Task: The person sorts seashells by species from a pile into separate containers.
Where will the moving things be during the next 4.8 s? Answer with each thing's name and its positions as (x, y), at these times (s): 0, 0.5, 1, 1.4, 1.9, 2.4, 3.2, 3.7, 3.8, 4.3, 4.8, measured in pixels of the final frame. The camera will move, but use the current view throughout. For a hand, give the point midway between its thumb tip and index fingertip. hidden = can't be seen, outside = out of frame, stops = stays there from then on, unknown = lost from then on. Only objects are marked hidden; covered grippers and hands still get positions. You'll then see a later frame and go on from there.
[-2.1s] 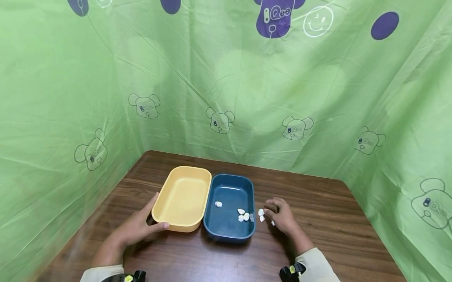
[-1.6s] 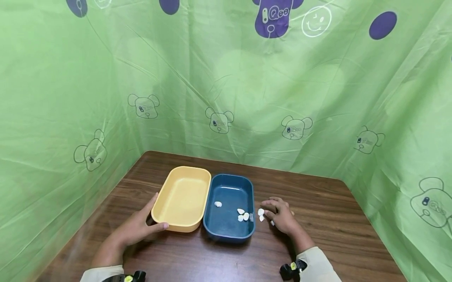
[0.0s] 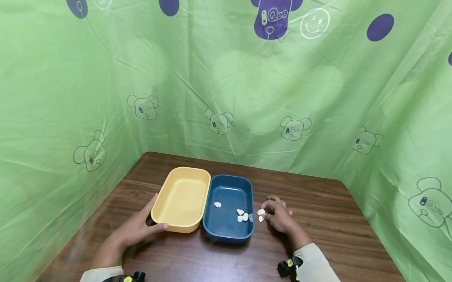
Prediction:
large white seashell: (261, 211) (263, 208) (265, 206) (266, 204) (262, 201) (255, 202) (248, 204) (242, 222) stops
right hand: (262, 215) (264, 211) (265, 209) (266, 206) (262, 203) (254, 204) (247, 206) (246, 206) (247, 206) (254, 205) (263, 206)

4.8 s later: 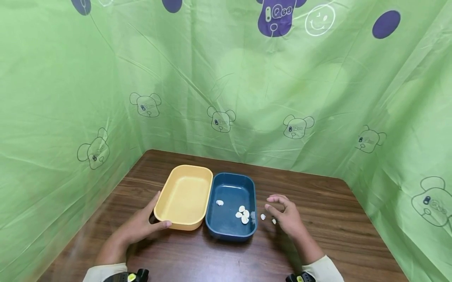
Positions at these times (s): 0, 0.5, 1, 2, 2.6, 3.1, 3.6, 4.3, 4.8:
small white oblong seashell: hidden (279, 214) (279, 214) (279, 214) (279, 214) (281, 213) (281, 212) (279, 205) (270, 198)
right hand: (266, 204) (276, 205) (282, 208) (280, 216) (280, 217) (281, 217) (281, 216) (280, 209) (270, 200)

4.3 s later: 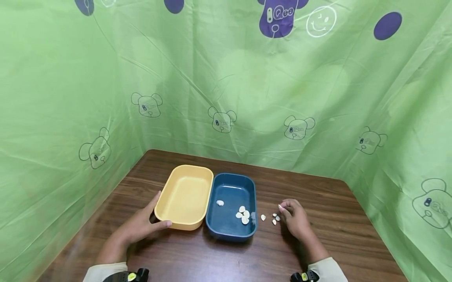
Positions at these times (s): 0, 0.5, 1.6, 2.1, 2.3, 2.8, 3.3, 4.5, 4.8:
small white oblong seashell: (280, 206) (271, 198) (220, 192) (204, 195) (200, 194) (202, 200) stops
right hand: (280, 210) (271, 201) (218, 196) (202, 198) (199, 197) (206, 193) (218, 192) (269, 200) (273, 204)

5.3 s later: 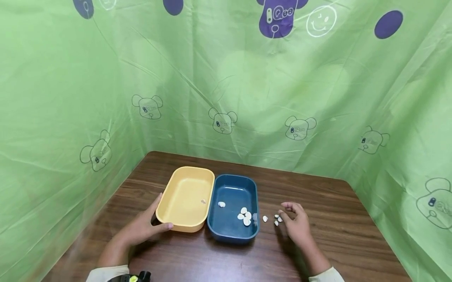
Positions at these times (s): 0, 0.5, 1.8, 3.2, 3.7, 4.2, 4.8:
small white seashell: (280, 219) (280, 219) (280, 219) (281, 215) (279, 207) (271, 198) (257, 191)
right hand: (280, 210) (285, 213) (279, 223) (281, 218) (278, 209) (270, 200) (256, 194)

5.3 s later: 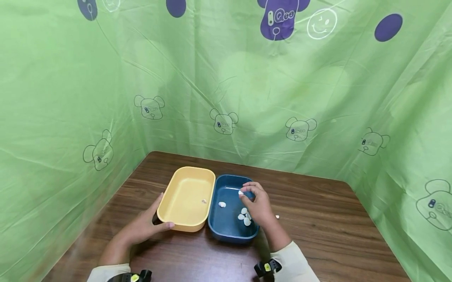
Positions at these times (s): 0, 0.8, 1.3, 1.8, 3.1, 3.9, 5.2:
small white seashell: (241, 193) (215, 196) (203, 197) (191, 223) stops
right hand: (239, 195) (212, 198) (201, 199) (198, 199) (237, 195) (261, 199) (267, 216)

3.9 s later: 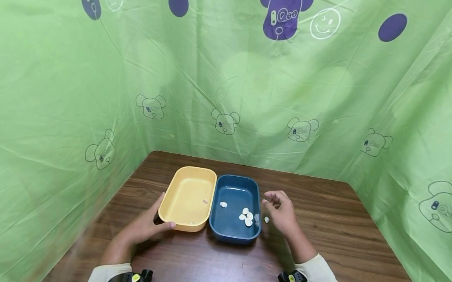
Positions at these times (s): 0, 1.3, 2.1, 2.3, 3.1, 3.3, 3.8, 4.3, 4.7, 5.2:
small white rounded seashell: (267, 219) (267, 219) (267, 219) (266, 220) (267, 219) (267, 218) (268, 216) (268, 210) (268, 201) (261, 187)
right hand: (263, 200) (269, 216) (265, 222) (265, 222) (266, 222) (266, 221) (266, 218) (267, 213) (268, 203) (260, 189)

